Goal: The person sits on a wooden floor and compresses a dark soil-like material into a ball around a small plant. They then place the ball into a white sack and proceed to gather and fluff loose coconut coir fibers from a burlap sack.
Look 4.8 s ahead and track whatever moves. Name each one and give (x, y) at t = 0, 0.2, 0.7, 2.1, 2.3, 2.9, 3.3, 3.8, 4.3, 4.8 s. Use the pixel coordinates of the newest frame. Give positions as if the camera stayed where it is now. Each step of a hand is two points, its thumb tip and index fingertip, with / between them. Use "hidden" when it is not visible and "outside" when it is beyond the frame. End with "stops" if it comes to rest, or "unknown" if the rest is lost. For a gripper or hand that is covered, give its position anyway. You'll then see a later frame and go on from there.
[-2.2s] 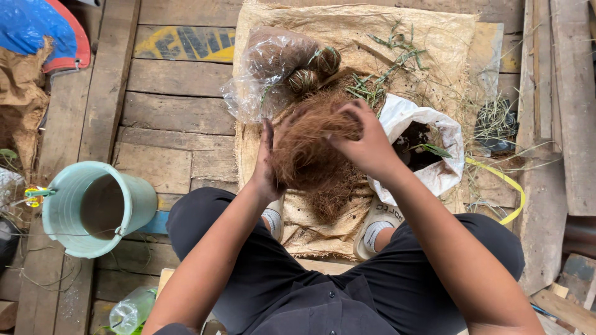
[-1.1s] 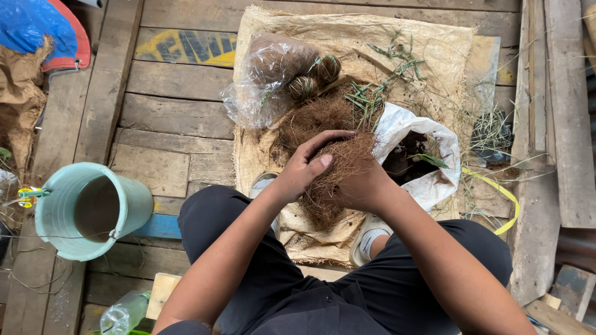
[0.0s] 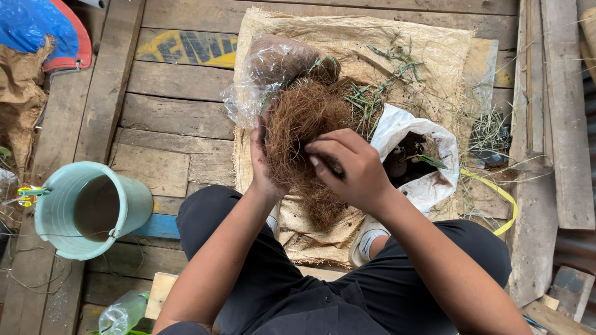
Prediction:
clump of brown coconut coir fiber: (303, 135) (314, 144) (321, 148) (318, 164) (318, 171) (318, 147) (326, 158) (316, 143) (337, 158) (370, 129)
left hand: (257, 121)/(300, 113) (265, 122)/(304, 112) (291, 131)/(301, 126) (303, 142)/(314, 129) (310, 150)/(320, 135) (284, 128)/(318, 117) (306, 136)/(327, 125) (276, 124)/(319, 121) (321, 156)/(331, 118) (307, 141)/(307, 119)
right hand: (315, 162)/(315, 150) (315, 165)/(315, 149) (319, 172)/(319, 147) (308, 190)/(305, 174) (310, 194)/(304, 178) (336, 156)/(337, 145) (325, 178)/(333, 168) (339, 153)/(338, 143) (333, 178)/(334, 146) (360, 150)/(379, 113)

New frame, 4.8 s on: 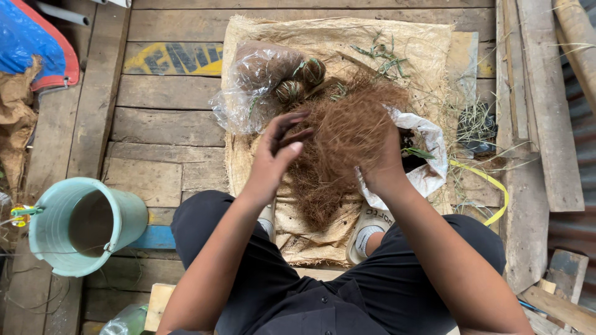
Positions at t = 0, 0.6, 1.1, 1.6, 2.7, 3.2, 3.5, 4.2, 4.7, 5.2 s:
clump of brown coconut coir fiber: (356, 128) (323, 156) (311, 151) (318, 164) (311, 156) (316, 142) (318, 145) (302, 147) (321, 143) (302, 136)
left hand: (294, 143)/(294, 122) (296, 147)/(313, 117) (277, 145)/(294, 116) (280, 171)/(314, 123) (286, 136)/(300, 127) (291, 148)/(278, 104) (292, 161)/(291, 108) (240, 129)/(290, 116) (289, 146)/(284, 109) (283, 140)/(261, 118)
right hand: (347, 150)/(363, 112) (313, 180)/(313, 149) (326, 172)/(330, 169) (306, 179)/(307, 153) (306, 190)/(309, 155) (331, 172)/(336, 135) (327, 168)/(327, 130) (344, 130)/(348, 107) (345, 140)/(348, 111) (406, 99)/(402, 90)

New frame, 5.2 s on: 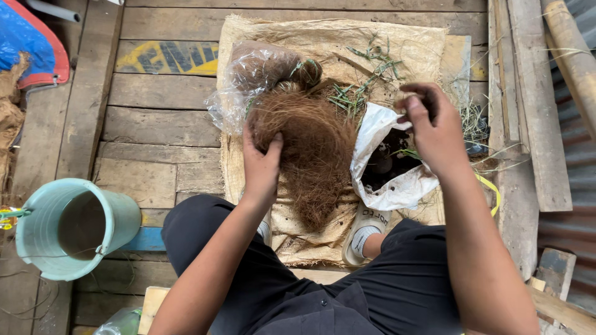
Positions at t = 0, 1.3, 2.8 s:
clump of brown coconut coir fiber: (300, 133) (302, 144) (314, 156)
dark soil ball with small plant: (380, 163) (394, 160) (351, 134)
left hand: (280, 137)/(258, 114) (270, 146)/(262, 138) (298, 142)/(319, 145)
right hand: (405, 98)/(401, 88) (381, 168)/(403, 155) (341, 165)/(360, 102)

